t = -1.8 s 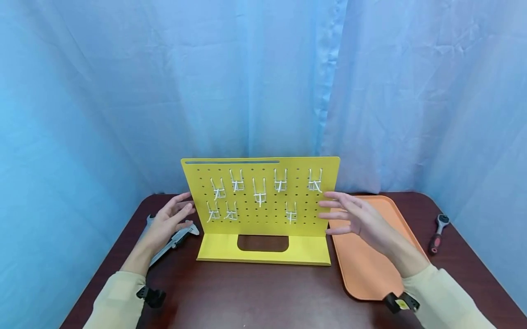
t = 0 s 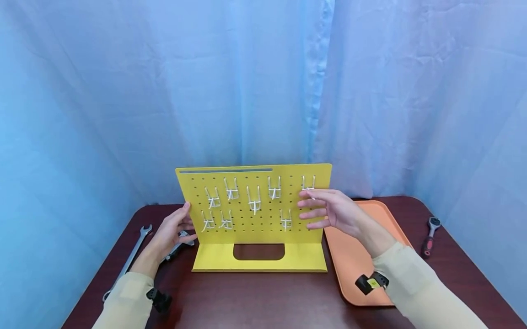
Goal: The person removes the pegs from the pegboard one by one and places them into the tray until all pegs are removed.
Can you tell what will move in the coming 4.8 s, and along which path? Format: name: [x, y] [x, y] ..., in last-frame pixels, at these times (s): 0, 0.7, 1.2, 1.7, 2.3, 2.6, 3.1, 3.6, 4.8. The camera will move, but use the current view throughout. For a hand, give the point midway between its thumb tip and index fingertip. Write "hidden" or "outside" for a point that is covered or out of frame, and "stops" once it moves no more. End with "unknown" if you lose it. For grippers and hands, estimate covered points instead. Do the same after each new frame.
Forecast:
white pegboard hook: [308, 186] [308, 186] [309, 186] [309, 186] [319, 187] [334, 186] [346, 192] [343, 198] [336, 209]
right hand: [306, 194] [306, 194] [306, 194] [307, 194] [313, 195] [329, 194] [342, 197] [341, 204] [338, 215]

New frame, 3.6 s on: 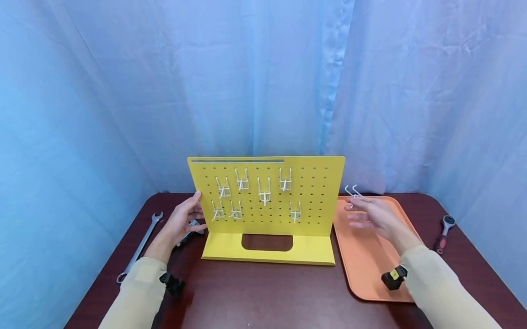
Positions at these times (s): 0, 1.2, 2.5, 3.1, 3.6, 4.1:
white pegboard hook: [354, 193] [346, 204] stops
right hand: [352, 199] [347, 210] [350, 208] [349, 210] [349, 199] [334, 193]

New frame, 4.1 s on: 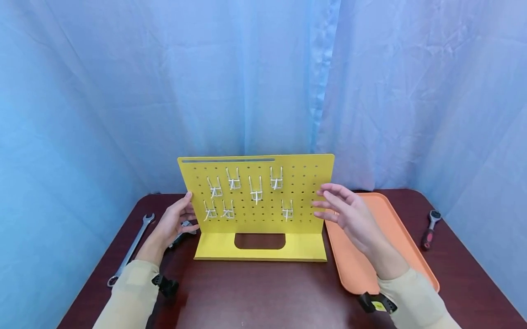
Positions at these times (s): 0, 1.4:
right hand: [324, 191] [273, 187]

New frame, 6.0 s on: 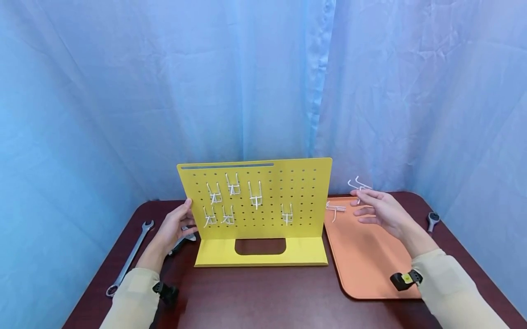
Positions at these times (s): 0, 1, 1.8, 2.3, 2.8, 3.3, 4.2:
white pegboard hook: [361, 186] [363, 202] [358, 203] [359, 205] [358, 205] [358, 204] hidden
right hand: [356, 193] [359, 205] [357, 208] [358, 208] [357, 211] [357, 210] [334, 187]

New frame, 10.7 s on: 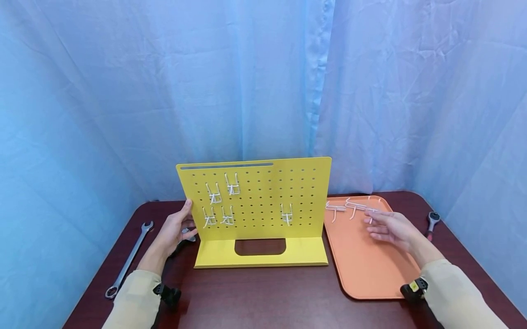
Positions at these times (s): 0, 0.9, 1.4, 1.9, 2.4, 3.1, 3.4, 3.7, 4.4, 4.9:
left hand: [202, 205] [202, 204] [202, 204] [202, 204] [203, 203] [203, 203] [203, 202] [197, 216] [198, 200] [200, 199]
right hand: [370, 211] [372, 213] [375, 211] [377, 212] [378, 216] [373, 214] [364, 206] [345, 199] [281, 195] [239, 192]

